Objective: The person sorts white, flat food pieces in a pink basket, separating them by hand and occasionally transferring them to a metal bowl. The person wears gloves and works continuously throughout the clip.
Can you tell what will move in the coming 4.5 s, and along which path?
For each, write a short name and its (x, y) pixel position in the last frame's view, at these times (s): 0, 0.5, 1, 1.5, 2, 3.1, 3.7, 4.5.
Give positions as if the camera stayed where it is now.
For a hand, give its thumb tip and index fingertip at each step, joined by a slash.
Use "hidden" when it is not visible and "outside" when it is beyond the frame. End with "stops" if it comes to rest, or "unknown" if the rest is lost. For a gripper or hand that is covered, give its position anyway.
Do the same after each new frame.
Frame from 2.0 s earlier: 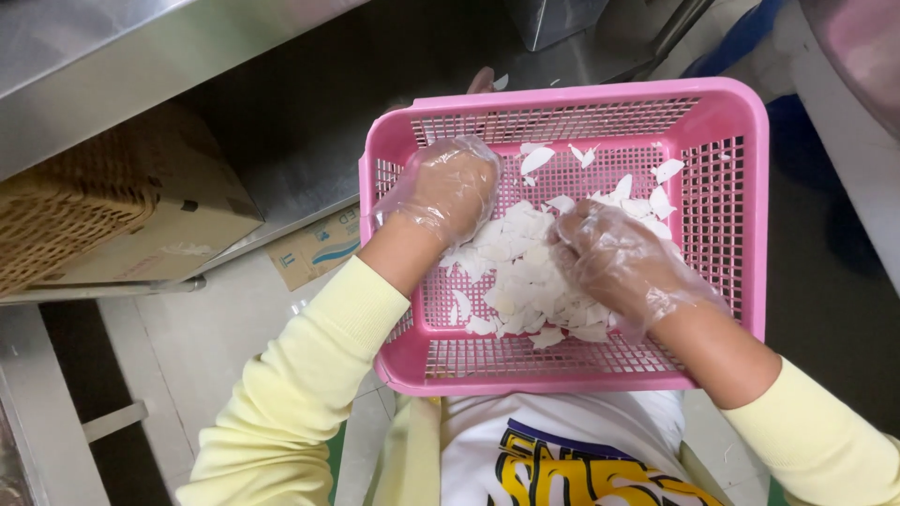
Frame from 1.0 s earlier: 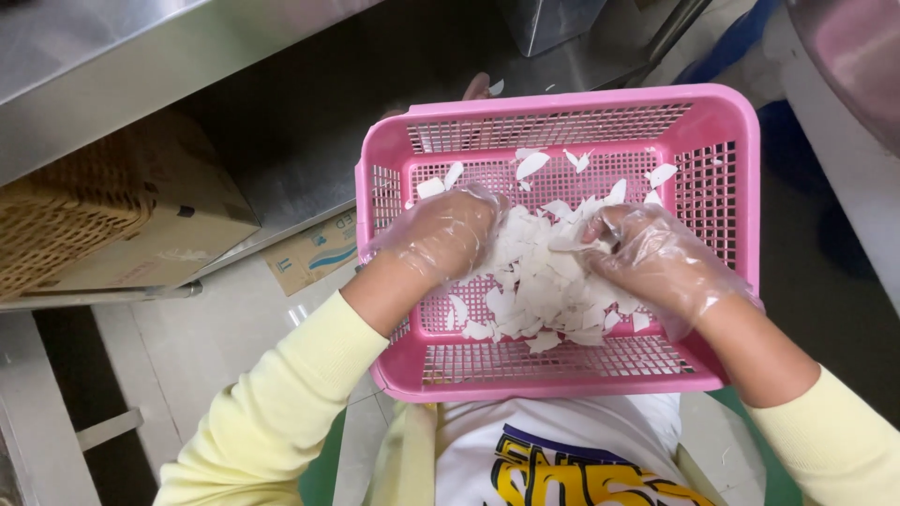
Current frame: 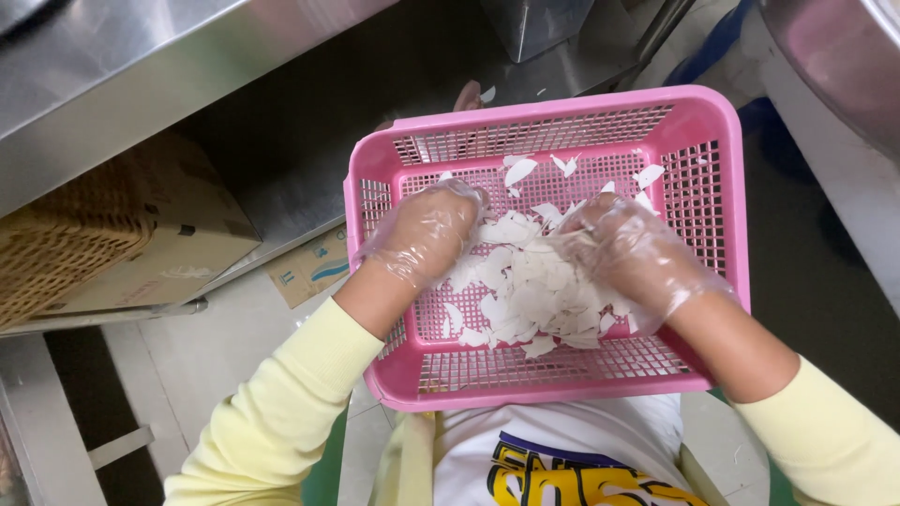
handful of white food slices: hidden (542, 236) (518, 240) (495, 183) hidden hidden hidden hidden
left hand: (465, 220)/(468, 224) (502, 214)/(525, 209) (499, 182)/(537, 197) (453, 100)/(521, 126) (499, 81)/(512, 29) (548, 276)/(557, 213) (529, 315)/(550, 259) (513, 192)/(529, 170)
right hand: (563, 239)/(567, 232) (573, 227)/(548, 210) (592, 215)/(540, 177) (607, 188)/(583, 157) (566, 319)/(538, 303) (661, 191)/(652, 163) (658, 191)/(645, 164) (611, 220)/(598, 204)

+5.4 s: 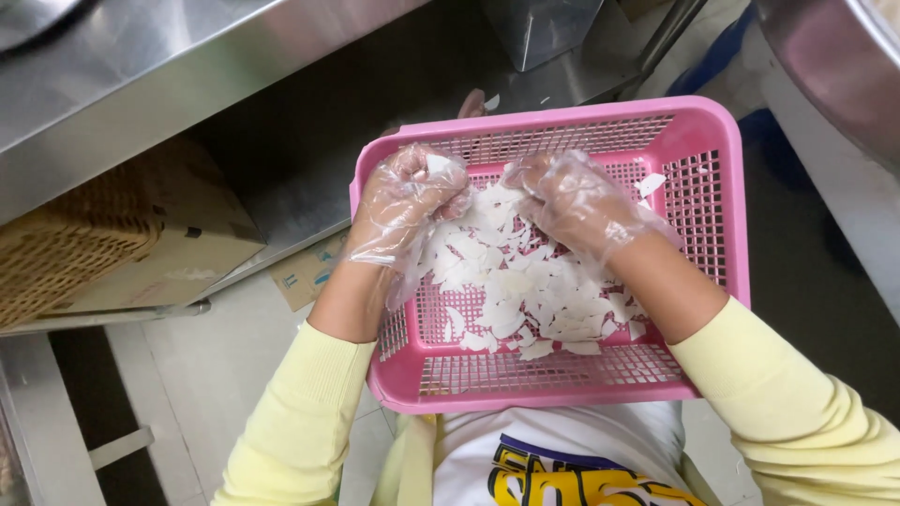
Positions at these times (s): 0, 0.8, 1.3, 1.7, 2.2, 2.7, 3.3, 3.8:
handful of white food slices: hidden (604, 203) (589, 196) (562, 198) (530, 236) (478, 210) (439, 198) (464, 215)
left hand: (463, 180)/(453, 167) (521, 288)/(519, 255) (535, 235)/(536, 219) (533, 192)/(531, 194) (502, 183)/(531, 189) (480, 159)/(497, 172) (439, 158)/(453, 158) (458, 179)/(473, 176)
right hand: (532, 201)/(521, 192) (601, 175)/(579, 171) (610, 168)/(576, 165) (613, 169)/(585, 153) (575, 244)/(505, 203) (559, 180)/(551, 137) (503, 311)/(488, 267) (533, 253)/(522, 227)

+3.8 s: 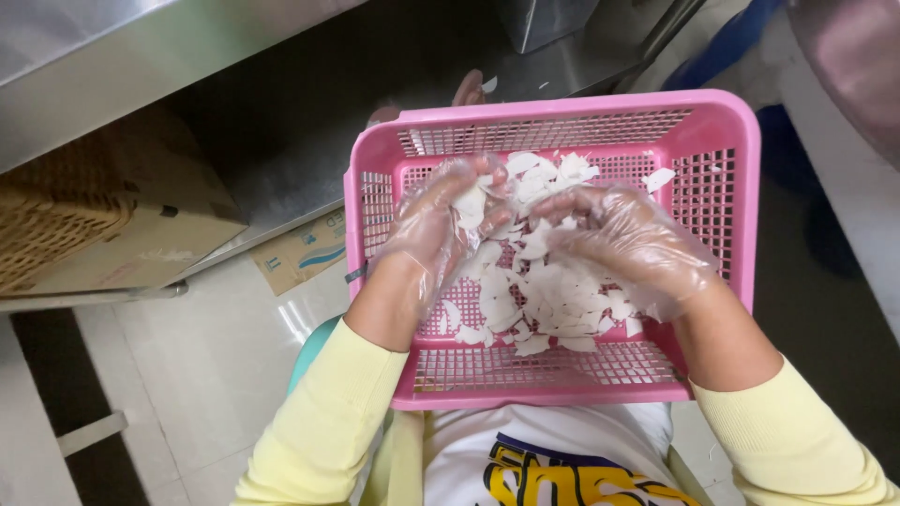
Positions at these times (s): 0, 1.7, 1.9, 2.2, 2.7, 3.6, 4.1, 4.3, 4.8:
right hand: (544, 251)/(532, 222) (733, 249)/(727, 216) (735, 261)/(729, 239) (726, 242)/(745, 195) (748, 224)/(757, 177) (740, 231)/(767, 184) (737, 199)/(772, 142) (657, 170)/(658, 131) (508, 233)/(493, 191)

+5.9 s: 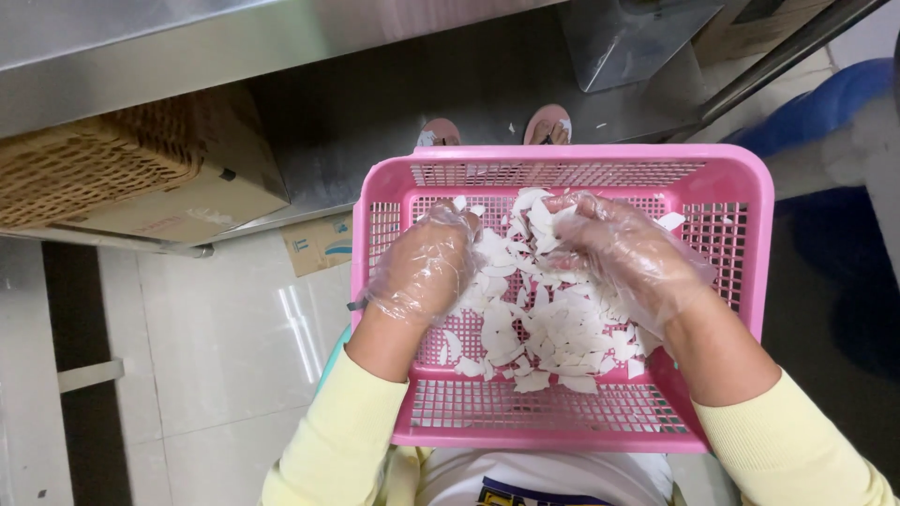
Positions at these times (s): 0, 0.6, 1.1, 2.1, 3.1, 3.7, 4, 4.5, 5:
handful of white food slices: (548, 225) (556, 229) (565, 251) (585, 295) (594, 265) (596, 248) (597, 246) (600, 229) (595, 229)
left hand: (470, 260)/(470, 244) (457, 261)/(455, 238) (475, 264)/(471, 241) (480, 269)/(483, 238) (476, 261)/(481, 231) (483, 259)/(487, 240) (488, 252)/(493, 229) (529, 240)/(537, 221) (512, 250)/(522, 229)
right hand: (549, 232)/(542, 204) (574, 239)/(557, 219) (577, 280)/(559, 262) (591, 317)/(579, 305) (621, 248)/(587, 233) (593, 268)/(578, 246) (600, 269)/(583, 248) (605, 256)/(596, 228) (596, 251)/(594, 225)

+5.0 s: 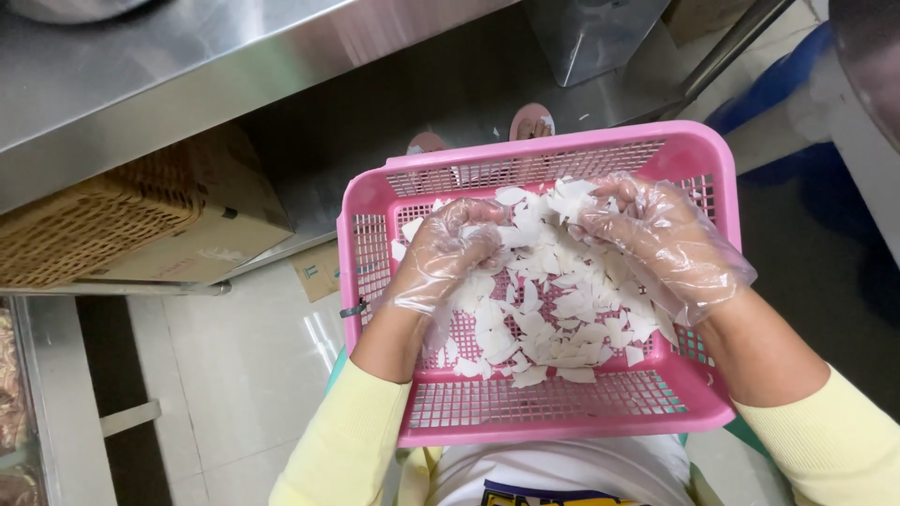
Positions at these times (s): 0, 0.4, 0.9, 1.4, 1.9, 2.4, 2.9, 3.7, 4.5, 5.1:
handful of white food slices: (562, 205) (563, 204) (557, 206) (558, 209) (542, 213) (516, 243) (509, 244) (438, 215) (484, 239) (488, 236)
left hand: (489, 237)/(497, 217) (496, 240)/(505, 221) (514, 253)/(514, 226) (504, 238)/(514, 215) (513, 238)/(516, 215) (469, 201)/(513, 202) (493, 202)/(507, 204) (413, 189)/(435, 179) (465, 213)/(478, 209) (486, 203)/(502, 200)
right hand: (561, 224)/(559, 201) (572, 222)/(570, 201) (554, 223)/(550, 205) (557, 224)/(554, 206) (555, 225)/(544, 204) (580, 173)/(545, 205) (573, 223)/(558, 175) (546, 283)/(515, 242) (581, 240)/(573, 198) (611, 271)/(609, 246)

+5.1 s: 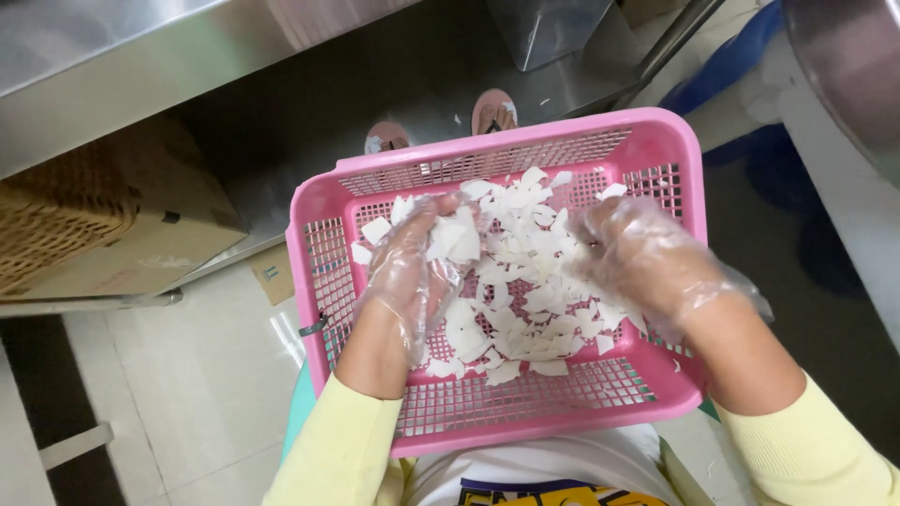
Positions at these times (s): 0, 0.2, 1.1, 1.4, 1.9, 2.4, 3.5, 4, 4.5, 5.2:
handful of white food slices: (454, 239) (453, 238) (507, 261) (482, 255) (459, 253) (454, 251) (421, 236) (462, 254) (479, 265) (455, 262)
left hand: (450, 205)/(467, 200) (441, 203)/(461, 196) (500, 247)/(512, 221) (485, 222)/(486, 213) (455, 216)/(471, 205) (448, 222)/(463, 206) (415, 204)/(428, 187) (441, 219)/(451, 203) (461, 210)/(488, 220) (449, 231)/(446, 216)
right hand: (581, 267)/(577, 241) (580, 261)/(578, 240) (578, 223)/(567, 210) (598, 196)/(583, 191) (542, 211)/(529, 204) (541, 230)/(532, 220) (537, 257)/(543, 253) (549, 227)/(538, 218) (586, 243)/(576, 238) (583, 278)/(561, 271)

